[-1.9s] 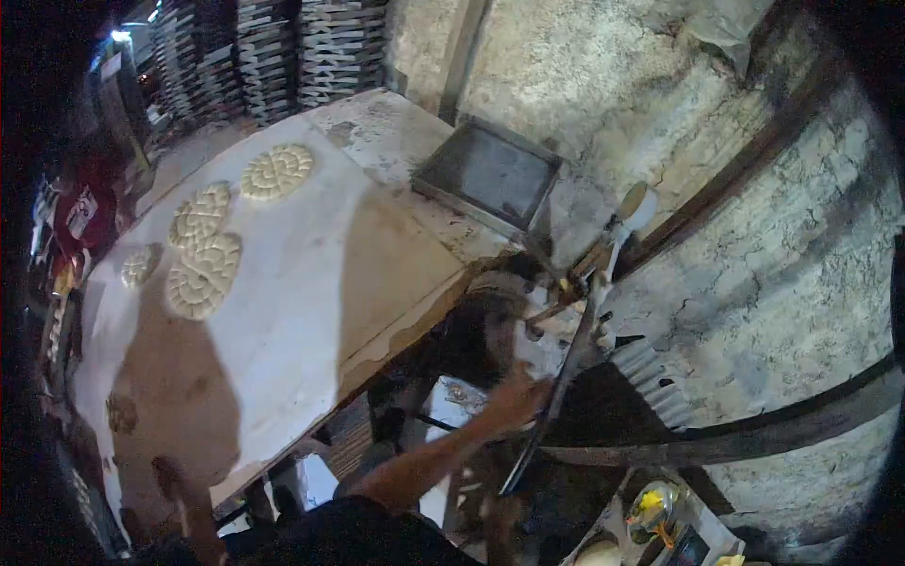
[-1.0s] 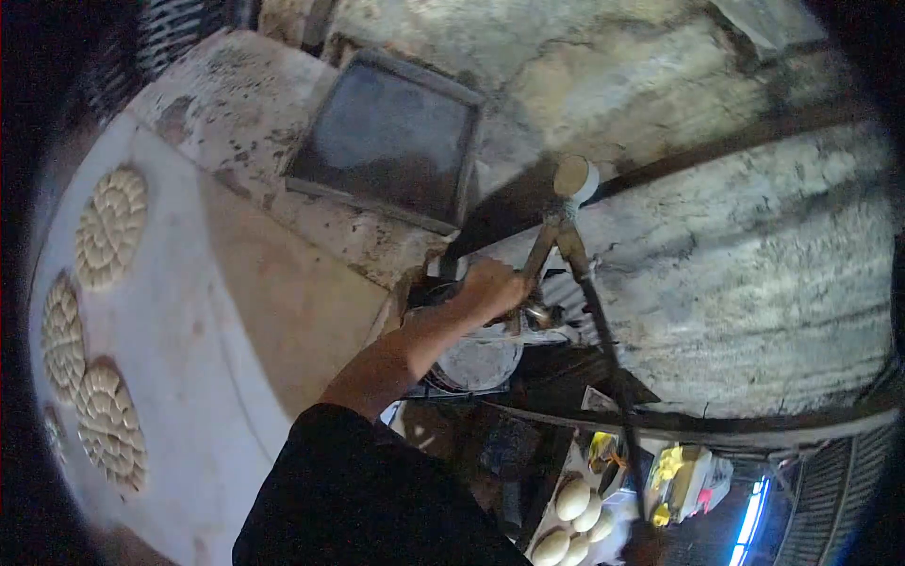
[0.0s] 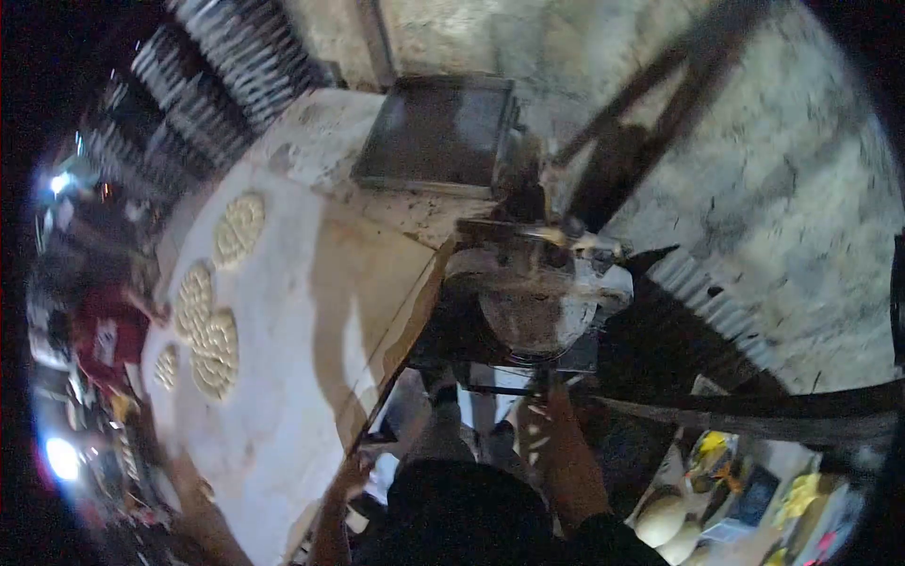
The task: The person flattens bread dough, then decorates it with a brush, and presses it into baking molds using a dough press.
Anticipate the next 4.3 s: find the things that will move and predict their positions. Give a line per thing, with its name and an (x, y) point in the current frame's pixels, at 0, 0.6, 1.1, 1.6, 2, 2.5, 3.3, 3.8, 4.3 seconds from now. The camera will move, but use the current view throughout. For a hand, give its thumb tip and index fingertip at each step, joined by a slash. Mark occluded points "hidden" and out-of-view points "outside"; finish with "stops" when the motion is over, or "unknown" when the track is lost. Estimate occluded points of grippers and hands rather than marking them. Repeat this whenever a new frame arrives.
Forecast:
round metal press pan: hidden (536, 407) (459, 412) (191, 431) (203, 388) (320, 364) (347, 387) (347, 387) (331, 376)
segmented dough round: hidden (534, 404) (454, 410) (269, 393) (191, 423) (186, 435) stops
pastry brush with orange tip: hidden hidden hidden hidden hidden hidden (708, 477) (722, 468) (677, 487)
left hand: (373, 458)/(374, 450) (490, 396)/(489, 401) (407, 425)/(411, 423) (269, 392)/(285, 387) (221, 405)/(233, 400) (284, 434)/(294, 432) (522, 495)/(523, 486) (535, 478)/(529, 469) (309, 401)/(303, 393)
right hand: (552, 382)/(550, 384) (606, 422)/(591, 424) (547, 431)/(536, 454) (198, 488)/(215, 505) (191, 413)/(207, 433) (350, 403)/(353, 417) (674, 486)/(683, 480) (727, 467)/(726, 465) (688, 519)/(687, 513)

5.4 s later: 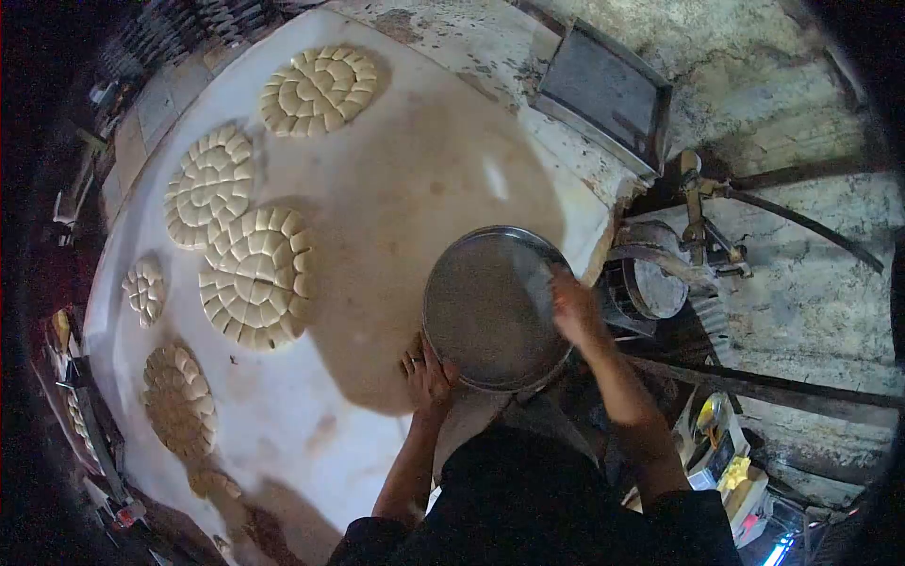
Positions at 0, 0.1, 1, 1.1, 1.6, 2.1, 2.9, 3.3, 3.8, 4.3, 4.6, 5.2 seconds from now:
large portion of dough: (672, 466) (672, 466) (672, 466) (672, 466) (672, 466) (672, 466) (668, 470) (679, 462) (760, 507) (739, 406) (608, 427) (329, 412)
pastry brush with orange tip: (544, 283) (499, 365) (631, 352) (645, 379) (700, 436) (700, 436) (700, 436) (700, 436) hidden hidden hidden hidden
left hand: (448, 361)/(422, 335) (446, 360)/(421, 333) (434, 366)/(422, 353) (477, 370)/(463, 355) (609, 408)/(597, 405) (690, 437)/(681, 432) (679, 471)/(670, 463) (695, 455)/(689, 442) (749, 561)/(800, 511) (773, 444)/(791, 429) (657, 452)/(641, 438) (348, 468)/(333, 455)
right hand: (548, 305)/(547, 295) (519, 365)/(512, 353) (668, 369)/(665, 365) (675, 395)/(673, 391) (677, 450)/(673, 445) (655, 522)/(651, 515) (684, 484)/(678, 474) (719, 470)/(706, 462) (749, 557)/(806, 503) (809, 433)/(817, 392) (638, 436)/(624, 420) (433, 534)/(429, 519)

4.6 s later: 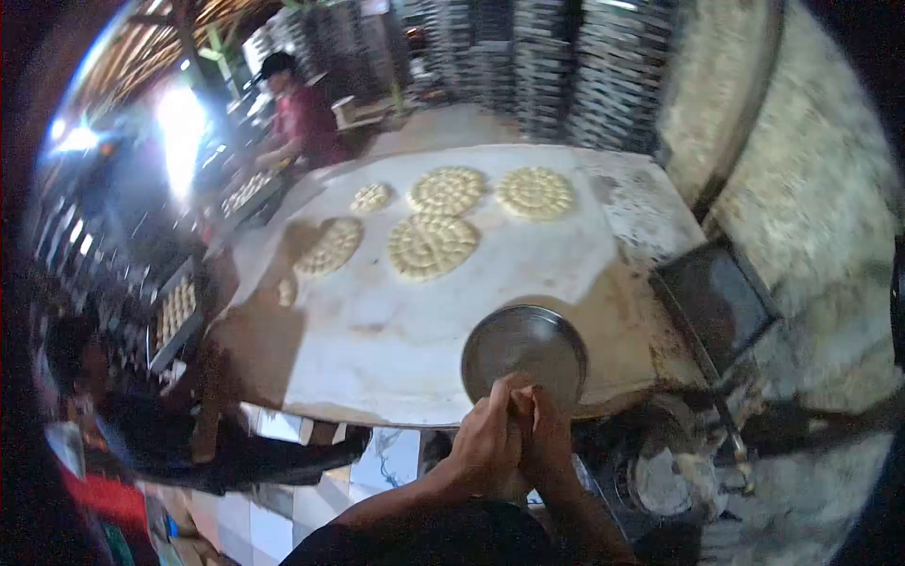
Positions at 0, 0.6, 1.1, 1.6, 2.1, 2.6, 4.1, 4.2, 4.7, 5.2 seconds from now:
large portion of dough: (515, 439) (399, 320) (400, 324) (392, 364) (444, 392) (538, 369) (524, 356) stops
left hand: (518, 405)/(517, 377) (368, 351)/(371, 339) (400, 298)/(404, 305) (367, 335)/(373, 341) (425, 346)/(444, 358) (474, 373)/(476, 367) (533, 391)/(538, 375) (532, 396)/(537, 382) (525, 351)/(532, 339) (524, 331)/(534, 332)
right hand: (519, 394)/(524, 396) (358, 391)/(366, 394) (404, 302)/(410, 303) (434, 345)/(441, 345) (467, 368)/(455, 372) (495, 429)/(505, 405) (503, 367)/(513, 349) (504, 368)/(513, 348) (528, 352)/(534, 338) (589, 333)/(585, 328)

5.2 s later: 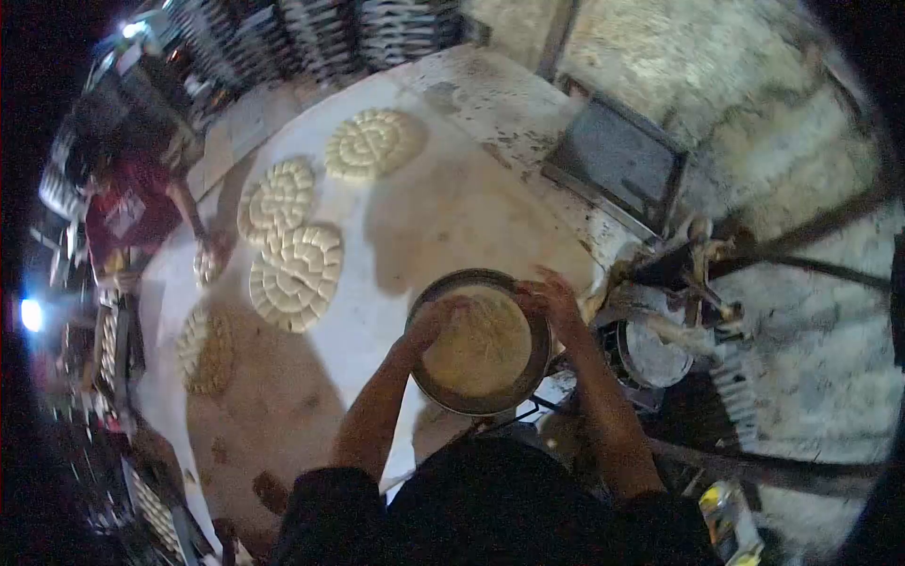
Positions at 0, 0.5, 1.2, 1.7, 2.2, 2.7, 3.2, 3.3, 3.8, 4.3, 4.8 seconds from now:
round metal press pan: (478, 341) (481, 339) (486, 348) (486, 348) (469, 331) (459, 322) (466, 334) (468, 339) (474, 333) stops
pastry brush with orange tip: hidden (721, 517) (721, 520) (721, 506) (497, 340) (440, 323) (482, 377) (489, 373) (605, 426) (706, 507) (706, 507)
left hand: (458, 314)/(465, 304) (473, 378)/(478, 367) (631, 483)/(622, 472) (551, 428)/(538, 420) (477, 403)/(465, 375) (459, 417)/(461, 387) (468, 426)/(456, 394) (479, 428)/(463, 394) (535, 457)/(529, 444) (574, 460)/(575, 448) (430, 422)/(429, 415)
right hand: (537, 289)/(524, 280) (647, 493)/(639, 491) (703, 523)/(714, 521) (700, 520)/(696, 518) (517, 365)/(513, 346) (456, 345)/(459, 330) (494, 398)/(492, 382) (510, 397)/(507, 382) (611, 444)/(612, 433) (678, 499)/(674, 497) (542, 398)/(526, 396)

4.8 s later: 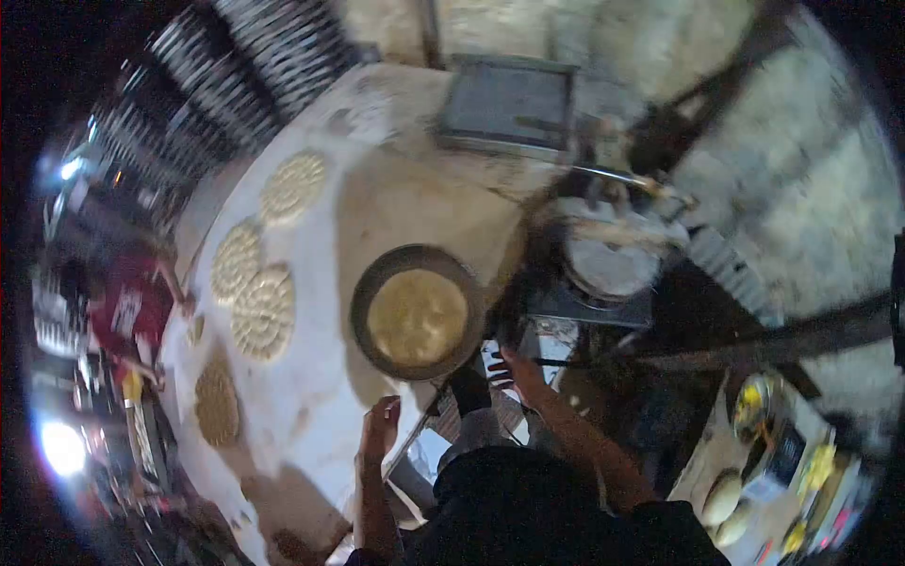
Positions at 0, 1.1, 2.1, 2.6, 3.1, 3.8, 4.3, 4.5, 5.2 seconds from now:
round metal press pan: (417, 311) (589, 384) (586, 287) hidden hidden hidden hidden hidden hidden
large portion of dough: (417, 317) (588, 386) hidden hidden hidden hidden hidden hidden hidden
long metal dough press lever: (714, 82) (714, 82) (714, 82) (714, 82) (736, 159) (663, 326) (610, 317) (591, 323) (664, 302)
short dough press locking handle: (619, 177) (619, 177) (604, 184) (600, 184) (605, 189) (604, 207) (584, 179) (556, 176) (579, 177)
left hand: (396, 405)/(398, 400) (530, 383)/(526, 381) (611, 192)/(597, 179) (608, 192)/(598, 177) (610, 200)/(593, 188) (606, 210)/(590, 194) (601, 165)/(584, 162) (555, 176)/(556, 164) (685, 372)/(671, 382)
right hand: (505, 353)/(494, 357) (625, 435)/(617, 434) (585, 317)/(589, 316) (759, 163)/(748, 180) (785, 226)/(774, 207) (643, 440)/(648, 447) (620, 433)/(619, 436) (603, 416)/(602, 421) (617, 424)/(629, 413)

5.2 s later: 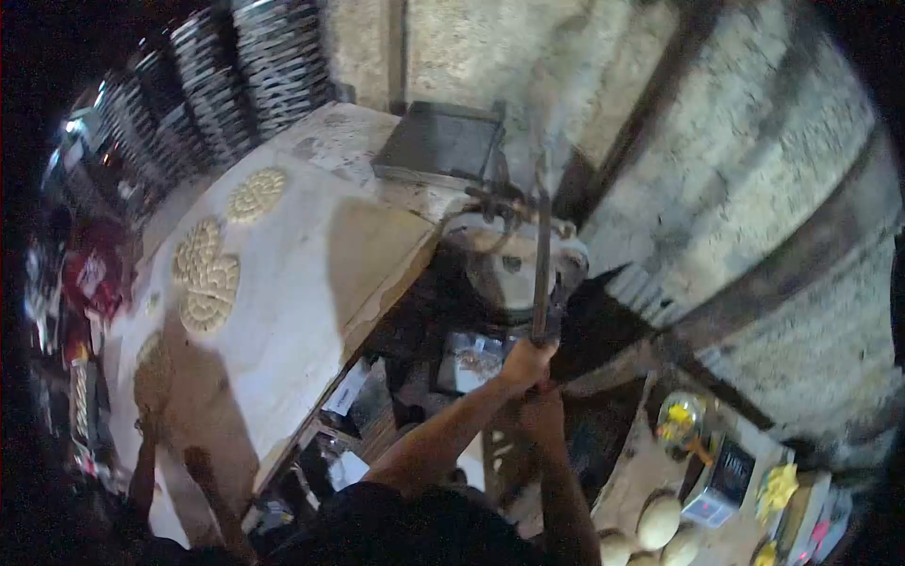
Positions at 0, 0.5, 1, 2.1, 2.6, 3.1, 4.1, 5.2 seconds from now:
round metal press pan: hidden hidden hidden hidden (503, 279) (542, 287) (311, 283) (181, 259)
long metal dough press lever: (542, 290) (545, 297) (545, 293) (564, 94) (571, 92) stops
short dough press locking handle: (482, 200) (493, 195) (493, 195) (510, 190) (502, 192) (502, 192) (502, 192) hidden
left hand: (556, 344)/(547, 359) (550, 356)/(538, 375) (536, 342)/(541, 345) (508, 181)/(499, 189) (425, 286)/(424, 278) (415, 409)/(414, 408) (396, 356)/(403, 361) (267, 353)/(268, 344)
right hand: (503, 412)/(518, 405) (511, 412)/(518, 412) (505, 361)/(516, 360) (659, 46)/(679, 42) (605, 254)/(605, 256) (512, 334)/(491, 330) (325, 388)/(347, 396) (299, 294)/(295, 326)

